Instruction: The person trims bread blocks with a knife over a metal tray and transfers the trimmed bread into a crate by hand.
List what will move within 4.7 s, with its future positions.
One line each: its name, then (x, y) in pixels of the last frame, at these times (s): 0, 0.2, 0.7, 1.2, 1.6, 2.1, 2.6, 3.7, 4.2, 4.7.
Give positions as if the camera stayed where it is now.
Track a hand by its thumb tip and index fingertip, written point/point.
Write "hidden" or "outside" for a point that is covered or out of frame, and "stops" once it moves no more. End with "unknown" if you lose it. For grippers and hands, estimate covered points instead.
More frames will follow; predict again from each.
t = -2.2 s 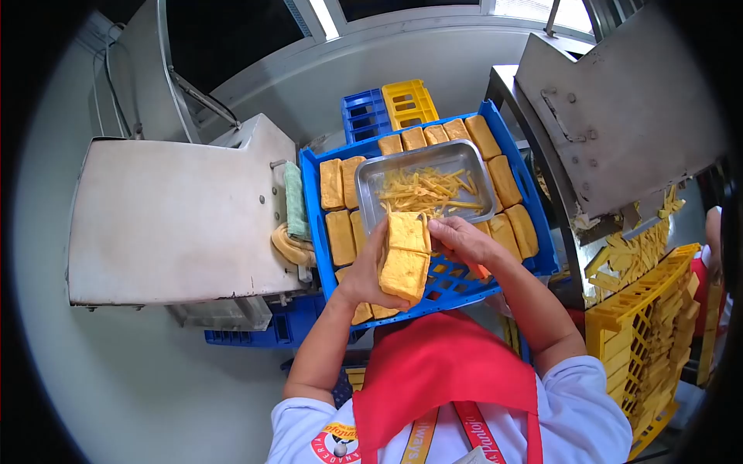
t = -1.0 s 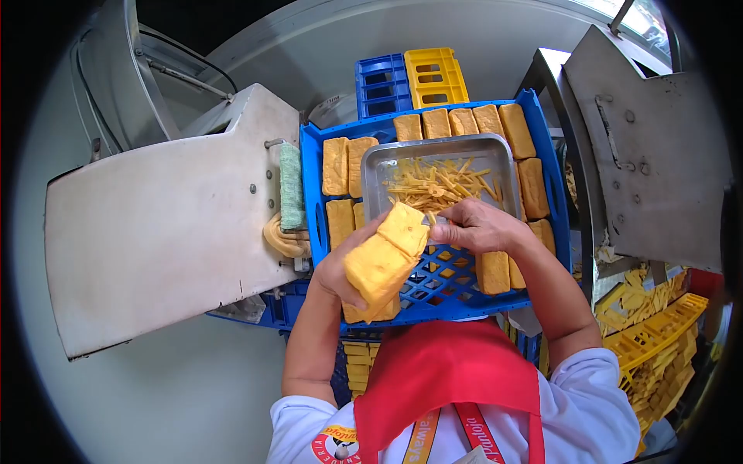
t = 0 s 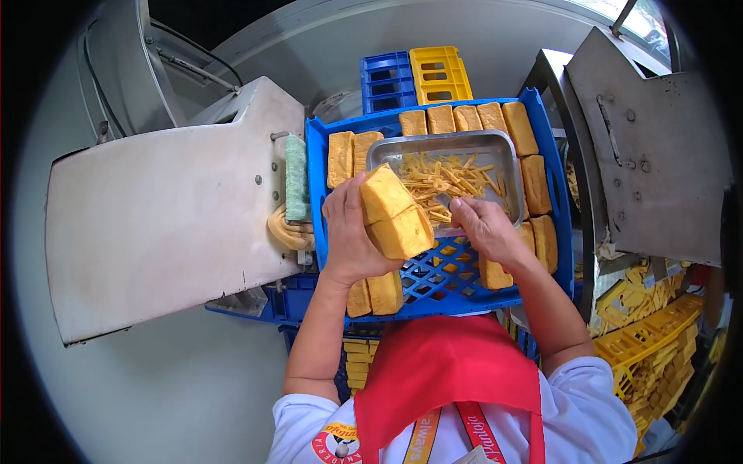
orange-handled knife: (455, 211) (453, 227) (445, 240) (449, 231) (452, 233) (475, 263) (465, 235) (476, 226) (471, 200) (451, 212)
yellow bread block: (385, 194) (389, 196) (398, 205) (380, 198) (382, 201) (373, 202) (369, 207) (414, 201) (385, 241) (390, 254)
yellow bread block: (403, 232) (401, 239) (406, 250) (405, 236) (407, 238) (403, 227) (401, 231) (428, 237) (410, 215) (418, 218)
left hand: (403, 248)/(358, 172) (411, 271)/(365, 176) (414, 285)/(378, 185) (421, 252)/(352, 185) (419, 246)/(356, 188) (420, 236)/(348, 203) (419, 245)/(358, 207) (429, 255)/(395, 171) (425, 210)/(408, 169) (426, 199)/(429, 174)
right hand: (448, 203)/(454, 222) (433, 272)/(453, 227) (430, 290)/(447, 253) (424, 267)/(456, 234) (425, 265)/(462, 235) (441, 218)/(448, 258) (455, 219)/(456, 228) (464, 214)/(463, 220) (473, 202)/(470, 211) (449, 212)/(450, 221)

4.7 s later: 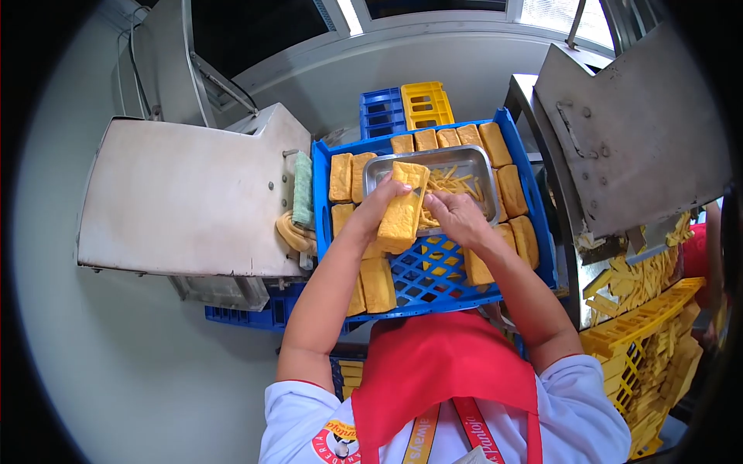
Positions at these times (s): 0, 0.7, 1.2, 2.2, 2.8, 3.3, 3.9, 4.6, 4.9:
orange-handled knife: (430, 200) (435, 188) (430, 198) (440, 180) (445, 182) (448, 231) (431, 251) (440, 193) (455, 237)
yellow bread block: (381, 238) (408, 219) (403, 214) (411, 232) (408, 224) hidden hidden (390, 181) (426, 166)
yellow bread block: (403, 206) (393, 179) (388, 178) (405, 194) (403, 184) (380, 175) (376, 186) (407, 211) (407, 205)
left hand: (408, 187)/(412, 174) (384, 168)/(396, 165) (378, 165)/(376, 175) (397, 165)/(423, 187) (397, 155)/(423, 184) (358, 170)/(390, 161) (353, 192)/(384, 172) (373, 171)/(412, 181) (382, 181)/(402, 185)
right hand: (427, 196)/(430, 210) (402, 210)/(441, 195) (407, 206)/(439, 204) (421, 219)/(442, 180) (418, 207)/(439, 185) (424, 179)/(430, 194) (410, 186)/(409, 221) (425, 230)/(442, 197) (423, 217)/(423, 209)

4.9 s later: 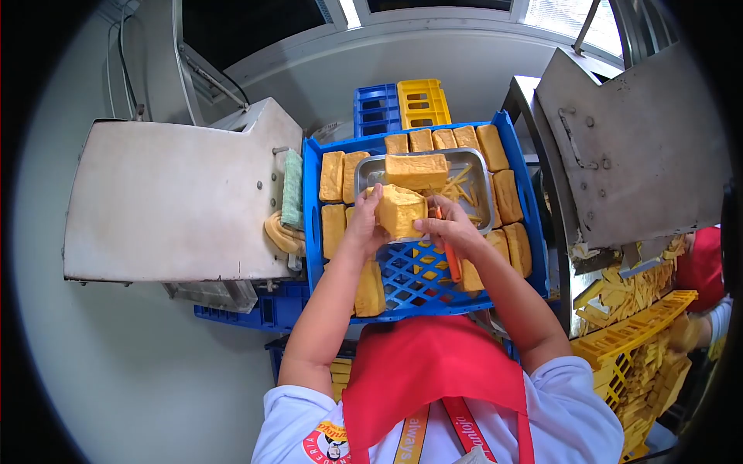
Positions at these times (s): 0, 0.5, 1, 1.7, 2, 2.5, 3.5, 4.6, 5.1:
orange-handled knife: (448, 246) (426, 200) (434, 208) (414, 203) (427, 191) (423, 200) (426, 209) (441, 205) (468, 237)
yellow bread block: (399, 211) (397, 222) (395, 209) (393, 189) (387, 186) (379, 188) (386, 200) (383, 209) (387, 214)
left hand: (375, 185)/(396, 189) (400, 198)/(414, 209) (396, 190)/(413, 198) (373, 185)/(390, 177) (364, 192)/(377, 182) (359, 204)/(363, 189) (362, 201)/(378, 196) (360, 208)/(365, 203) (402, 228)/(356, 200)
right hand: (416, 225)/(416, 216) (415, 250)/(428, 197) (408, 235)/(433, 205) (394, 211)/(420, 208) (403, 195)/(424, 200) (401, 197)/(421, 207) (405, 227)/(429, 216) (438, 196)/(442, 206) (450, 191)/(450, 206)

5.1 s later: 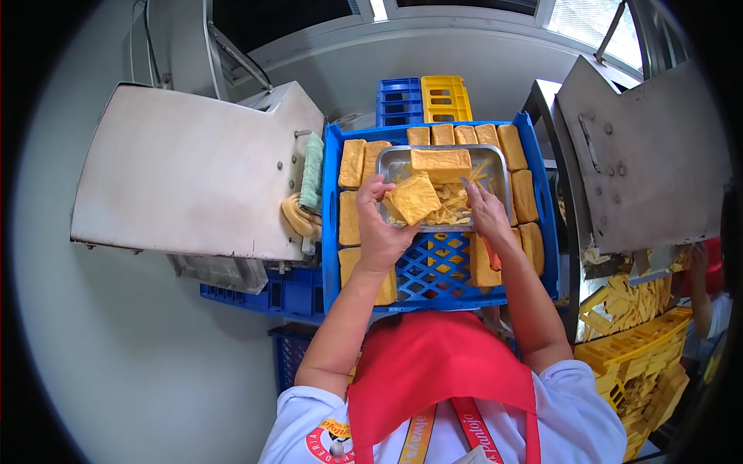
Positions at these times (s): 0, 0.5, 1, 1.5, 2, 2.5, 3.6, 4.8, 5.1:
orange-handled knife: (485, 232) (461, 170) (481, 209) (495, 239) (466, 276) (512, 245) (510, 249) (453, 264) (451, 272)
metal tray of bread trimmings: (442, 188) (442, 188) (442, 188) (442, 188) (443, 188) (426, 267) (441, 276) (443, 270) (443, 270)
yellow bread block: (441, 164) (437, 167) (434, 180) (430, 192) (454, 262) hidden hidden hidden hidden
yellow bread block: (412, 198) (421, 275) (418, 275) (418, 275) (418, 275) hidden hidden hidden hidden
yellow bread block: hidden hidden hidden hidden hidden (426, 198) (426, 201) (432, 269) (431, 270)
yellow bread block: hidden hidden hidden hidden hidden (453, 196) (419, 170) (427, 305) (427, 305)
left hand: (424, 215)/(381, 183) (420, 268)/(412, 243) (433, 213)/(400, 168) (402, 178)/(428, 178) (410, 227)/(411, 222) (394, 314)/(393, 303) (430, 202)/(381, 151) (418, 323)/(415, 247) (419, 321)/(420, 247)
right hand: (470, 185)/(469, 201) (459, 185)/(459, 151) (451, 213)/(449, 167) (491, 186)/(469, 189) (454, 279)/(476, 278) (497, 255)/(509, 247) (505, 259)/(508, 246) (453, 261)/(465, 266) (445, 271)/(456, 276)

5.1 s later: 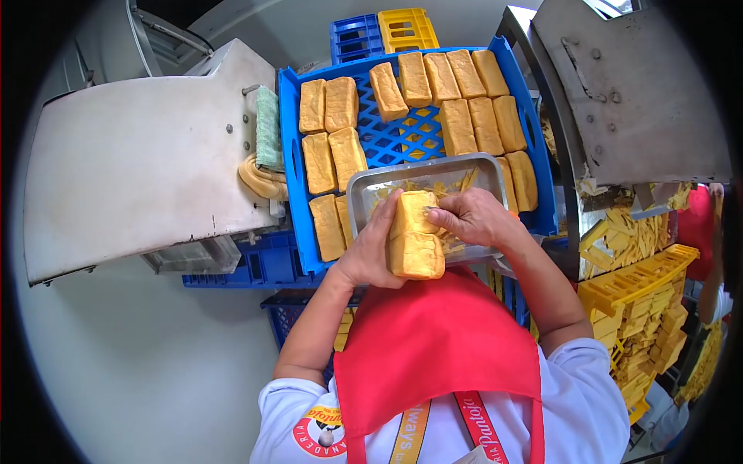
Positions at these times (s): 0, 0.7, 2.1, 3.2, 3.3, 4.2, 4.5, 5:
orange-handled knife: (439, 213) (435, 230) (455, 215) (440, 223) (440, 221) (440, 219) (435, 217) (461, 250)
yellow bread block: (414, 213) (403, 204) hidden (421, 256) (421, 256) (402, 216) (406, 213) (403, 202)
yellow bread block: (416, 255) (409, 246) (391, 227) (387, 219) (387, 218) (356, 214) (354, 220) (349, 215)
left hand: (409, 273)/(398, 188) (403, 266)/(381, 184) (400, 246)/(377, 179) (370, 205)/(418, 204) (372, 205)/(416, 208) (327, 208)/(373, 188) (328, 224)/(362, 191) (322, 218)/(359, 180)
right hand: (432, 213)/(444, 217) (436, 229)/(448, 237) (452, 222)/(467, 230) (433, 223)/(451, 226) (432, 224)/(450, 227) (440, 219)/(454, 229) (433, 217)/(447, 229) (436, 199)/(448, 238)

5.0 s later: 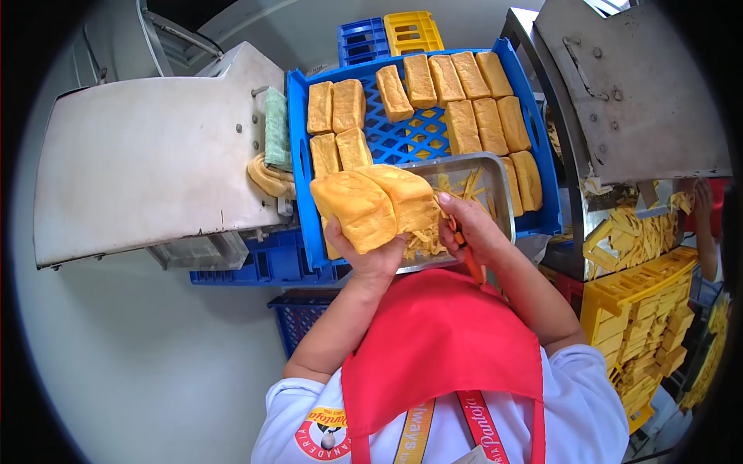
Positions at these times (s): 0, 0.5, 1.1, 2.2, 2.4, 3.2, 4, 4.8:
orange-handled knife: (463, 246) (487, 208) (505, 208) (500, 192) (441, 197) (437, 226) (446, 221) (462, 211)
yellow bread block: (406, 198) (379, 114) (383, 150) stops
yellow bread block: (353, 210) (396, 115) (417, 140) stops
yellow bread block: (394, 94) (394, 94) (394, 94) (423, 150) (408, 198) (410, 234) (422, 226) (418, 214)
yellow bread block: (419, 81) (419, 81) (419, 81) (425, 192) (406, 241) (414, 271) (417, 265) (384, 243)
left hand: (327, 213)/(363, 177) (406, 119)/(351, 98) (430, 143)/(379, 117) (426, 222)/(397, 118) (403, 259)/(386, 169) (412, 278)/(390, 210) (409, 273)/(419, 201) (369, 277)/(407, 199)
right hand: (438, 195)/(450, 234) (474, 212)/(490, 204) (503, 213)/(510, 185) (496, 181)/(499, 199) (443, 195)/(453, 210) (432, 226)/(443, 240) (427, 262)/(460, 230) (442, 225)/(457, 223)

